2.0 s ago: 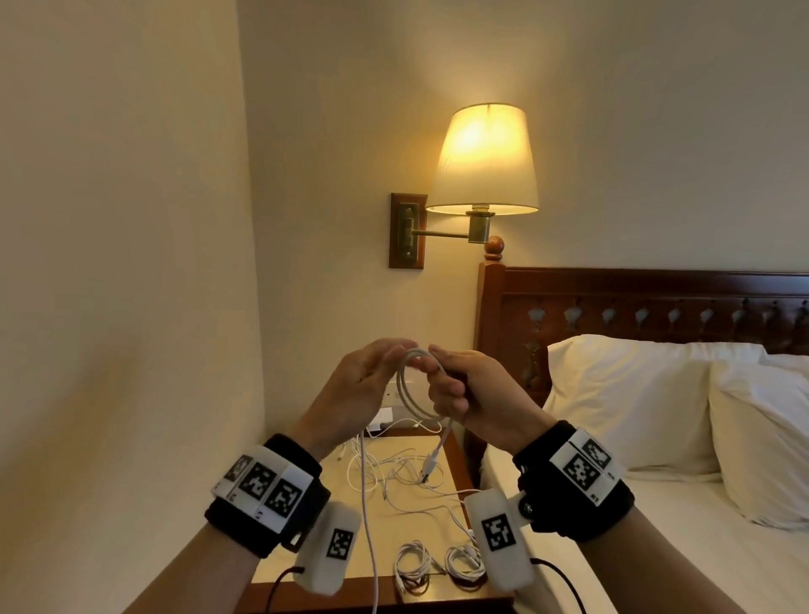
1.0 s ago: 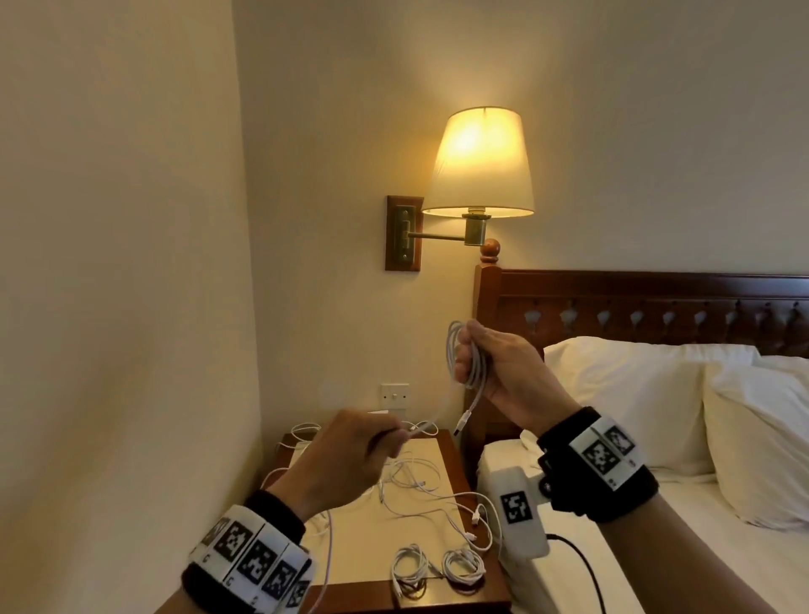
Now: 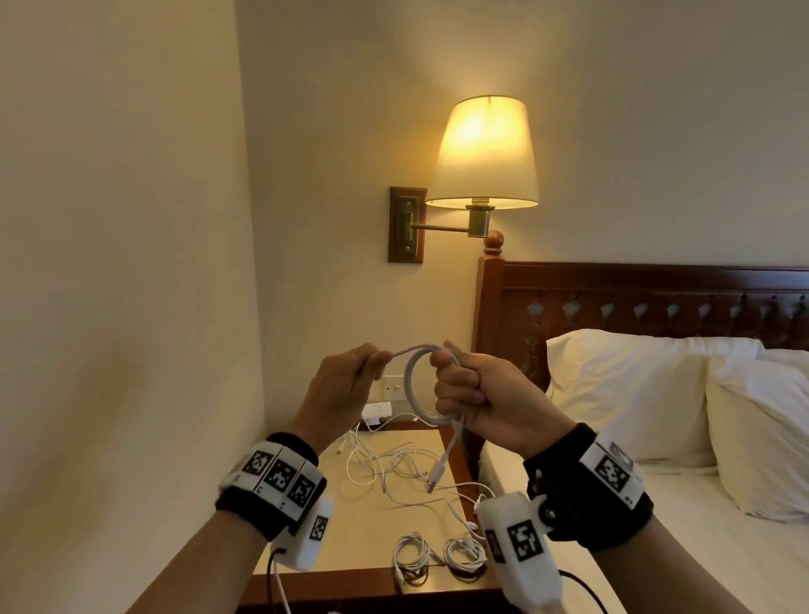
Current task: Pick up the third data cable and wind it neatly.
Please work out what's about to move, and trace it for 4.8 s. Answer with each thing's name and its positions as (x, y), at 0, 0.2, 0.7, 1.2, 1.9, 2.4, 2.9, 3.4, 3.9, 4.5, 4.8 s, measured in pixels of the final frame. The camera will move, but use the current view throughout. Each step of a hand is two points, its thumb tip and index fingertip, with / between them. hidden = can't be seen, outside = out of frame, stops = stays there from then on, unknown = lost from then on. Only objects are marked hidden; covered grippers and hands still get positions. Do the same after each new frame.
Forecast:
white data cable: (427, 384) (462, 362) (435, 377) (427, 394) (452, 372) (424, 389) (421, 392) (405, 391) (398, 408) stops
left hand: (388, 349)/(379, 378) (373, 406)/(370, 435) (471, 403)/(450, 417) (412, 353)/(395, 369) (457, 443)/(437, 456) (417, 358)/(416, 327) (408, 353)/(418, 386) (396, 351)/(384, 399) (388, 375)/(387, 405) (386, 370)/(385, 415) (387, 368)/(386, 414)
right hand: (448, 340)/(443, 360) (485, 324)/(483, 337) (436, 341)/(422, 372) (437, 350)/(425, 381) (458, 327)/(448, 355) (432, 344)/(420, 376) (427, 342)/(427, 375) (427, 365)/(402, 381) (438, 387)/(431, 397) (405, 404)/(418, 404) (411, 403)/(424, 404)

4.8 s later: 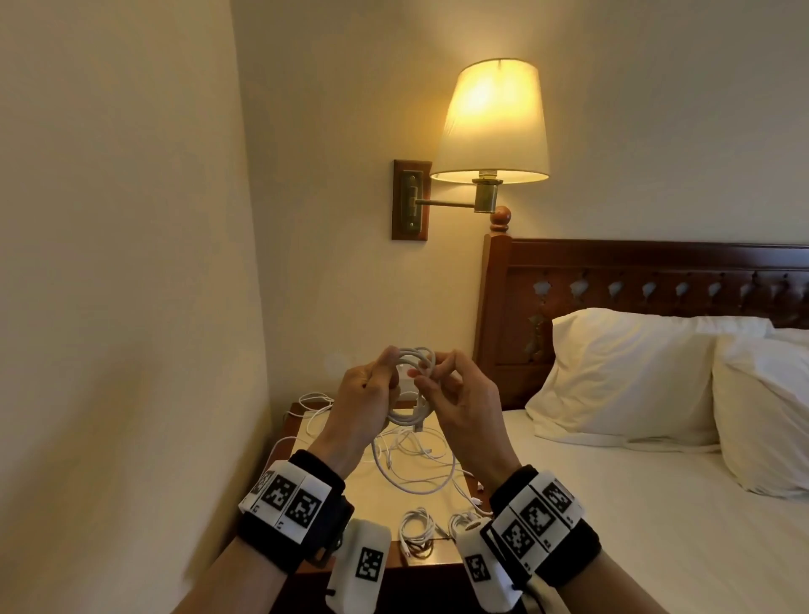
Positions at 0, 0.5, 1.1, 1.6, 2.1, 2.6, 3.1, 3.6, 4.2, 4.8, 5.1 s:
white data cable: (411, 386) (416, 390) (403, 365) (382, 363) (389, 368) (415, 376) (487, 346) (449, 370) (438, 391) (420, 379) (418, 375)
left hand: (394, 345)/(393, 392) (403, 346)/(395, 394) (383, 321)/(378, 368) (363, 316)/(353, 358) (364, 320)/(361, 366) (390, 334)/(392, 381) (339, 390)/(348, 405) (438, 402)/(418, 427) (388, 363)/(395, 360) (398, 364)/(416, 374) (429, 381)/(420, 381)
right hand: (419, 381)/(432, 382) (426, 368)/(437, 370) (411, 406)/(418, 352) (430, 434)/(423, 377) (430, 395)/(403, 387) (440, 369)/(410, 386) (528, 331)/(519, 344) (463, 358)/(446, 380) (461, 351)/(453, 380) (448, 345)/(445, 362) (444, 341)/(437, 361)

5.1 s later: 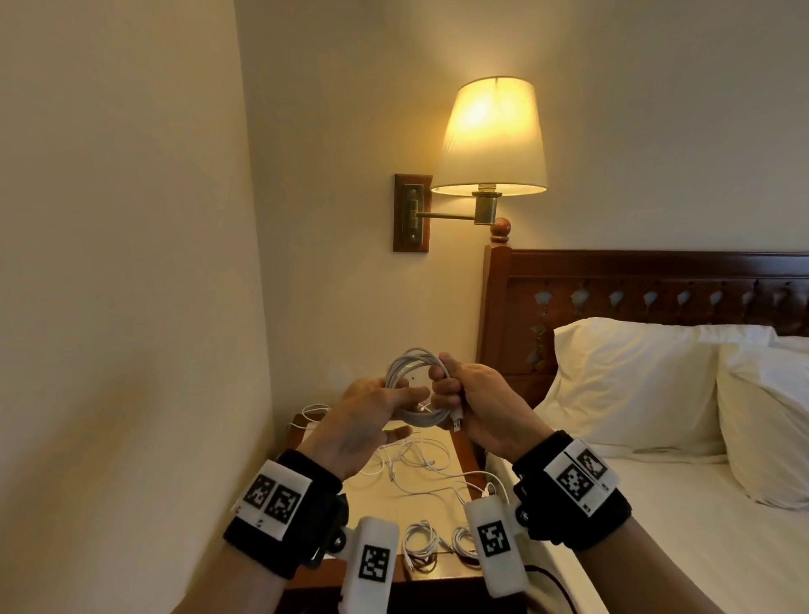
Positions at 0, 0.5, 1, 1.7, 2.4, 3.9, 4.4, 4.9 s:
white data cable: (418, 387) (438, 382) (452, 378) (418, 398) (398, 426) (417, 425) (410, 418) (433, 390)
left hand: (430, 393)/(421, 393) (413, 378)/(408, 398) (411, 380)/(401, 411) (387, 410)/(412, 404) (383, 387)/(399, 414) (386, 425)/(400, 420) (411, 407)/(432, 421) (408, 415)/(413, 423)
right hand: (445, 353)/(437, 373) (464, 346)/(454, 370) (441, 333)/(454, 353) (451, 367)/(431, 386) (425, 409)/(429, 424) (449, 400)/(433, 419) (432, 388)/(420, 406) (458, 367)/(445, 383)

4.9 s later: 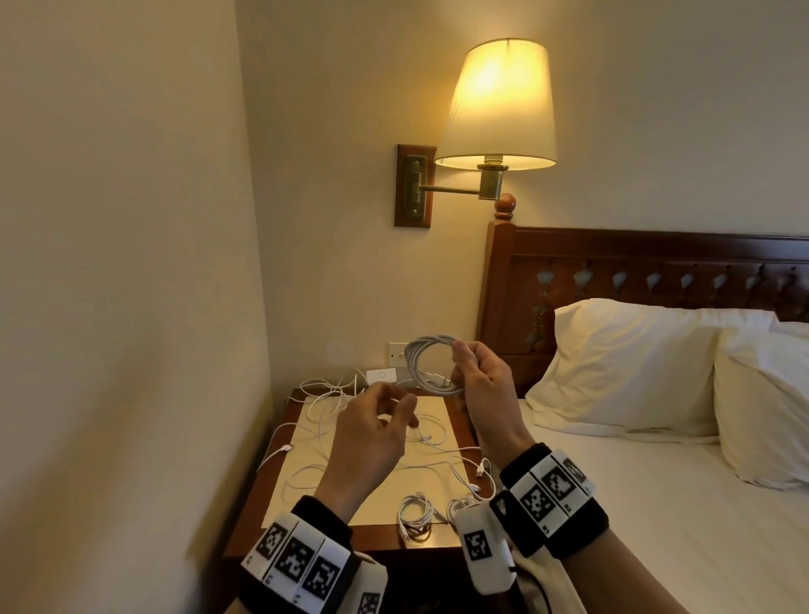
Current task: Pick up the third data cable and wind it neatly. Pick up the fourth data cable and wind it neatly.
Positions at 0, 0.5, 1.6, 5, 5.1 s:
white data cable: (434, 365) (415, 377) (426, 381) (368, 513) (368, 513)
left hand: (407, 388)/(412, 396) (431, 375)/(433, 374) (412, 420)/(393, 373) unknown
right hand: (460, 341)/(445, 357) (443, 354)/(430, 371) (438, 342)/(431, 365) unknown

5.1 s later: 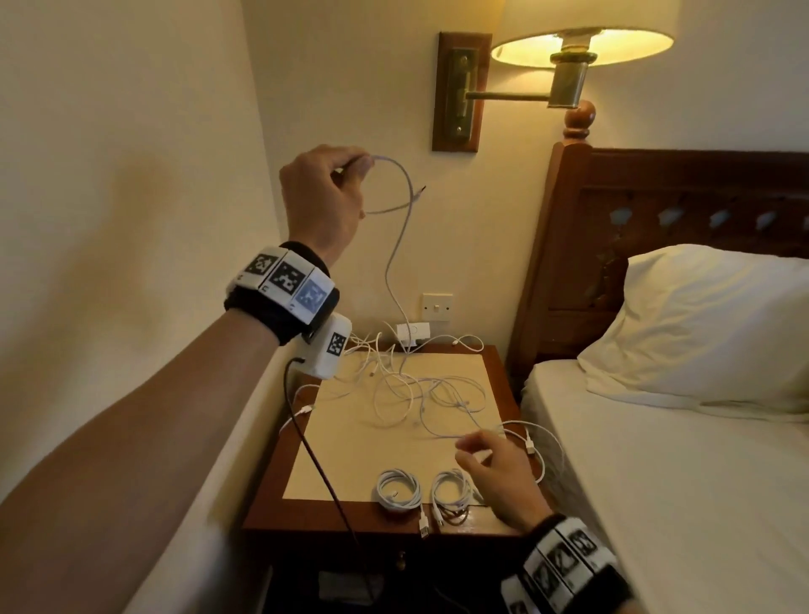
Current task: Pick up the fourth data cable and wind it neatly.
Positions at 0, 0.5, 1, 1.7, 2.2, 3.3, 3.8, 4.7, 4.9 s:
white data cable: (401, 238) (365, 174) (410, 242) (394, 224) (374, 173) (398, 260) (442, 272) (537, 299) (558, 289)
left hand: (369, 156)/(369, 152) outside (265, 281)/(265, 282) (372, 242)/(315, 258) (275, 120)/(290, 164) (297, 297)/(273, 270) (386, 252)/(398, 282) (507, 419)/(466, 464) (558, 302)/(533, 349)
right hand: (454, 455)/(454, 449) (429, 356)/(424, 363) (449, 245)/(443, 255) (414, 217)/(414, 220) (449, 211)/(441, 245) (526, 284)/(528, 330) (500, 268)/(501, 315) (588, 202)/(552, 233) (562, 222)/(526, 260)

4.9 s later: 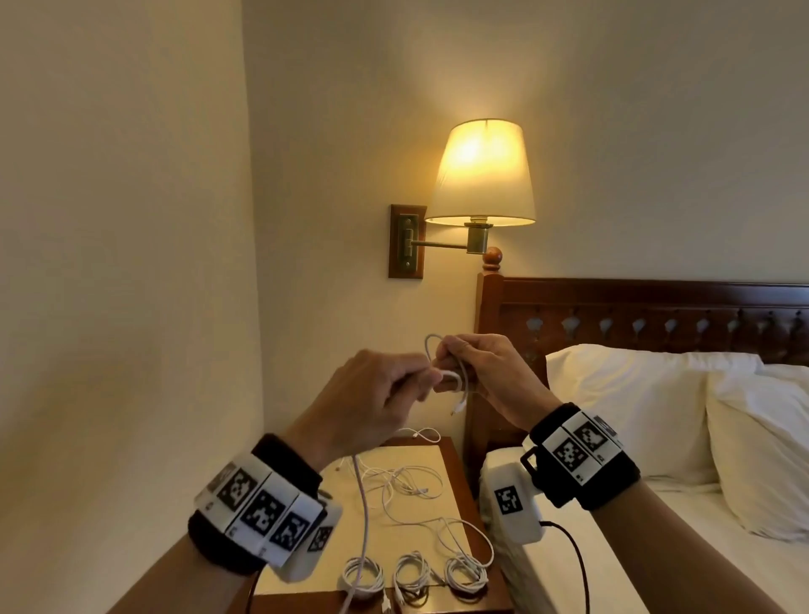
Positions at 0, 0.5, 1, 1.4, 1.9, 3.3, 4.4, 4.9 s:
white data cable: (445, 371) (416, 381) (459, 347) (449, 380) (433, 393) (454, 400) (457, 381) (434, 404)
left hand: (438, 376)/(429, 401) (407, 324)/(404, 346) (358, 414)/(358, 440) (448, 413)/(428, 438) (422, 358)/(412, 372) (446, 384)/(438, 398) (430, 467)/(413, 489) (421, 369)/(407, 380)
right hand: (449, 336)/(433, 357) (436, 352)/(418, 371) (492, 325)/(487, 334) (447, 345)/(431, 366) (439, 361)/(424, 389) (444, 356)/(422, 381) (466, 343)/(449, 363) (433, 369)/(412, 397)

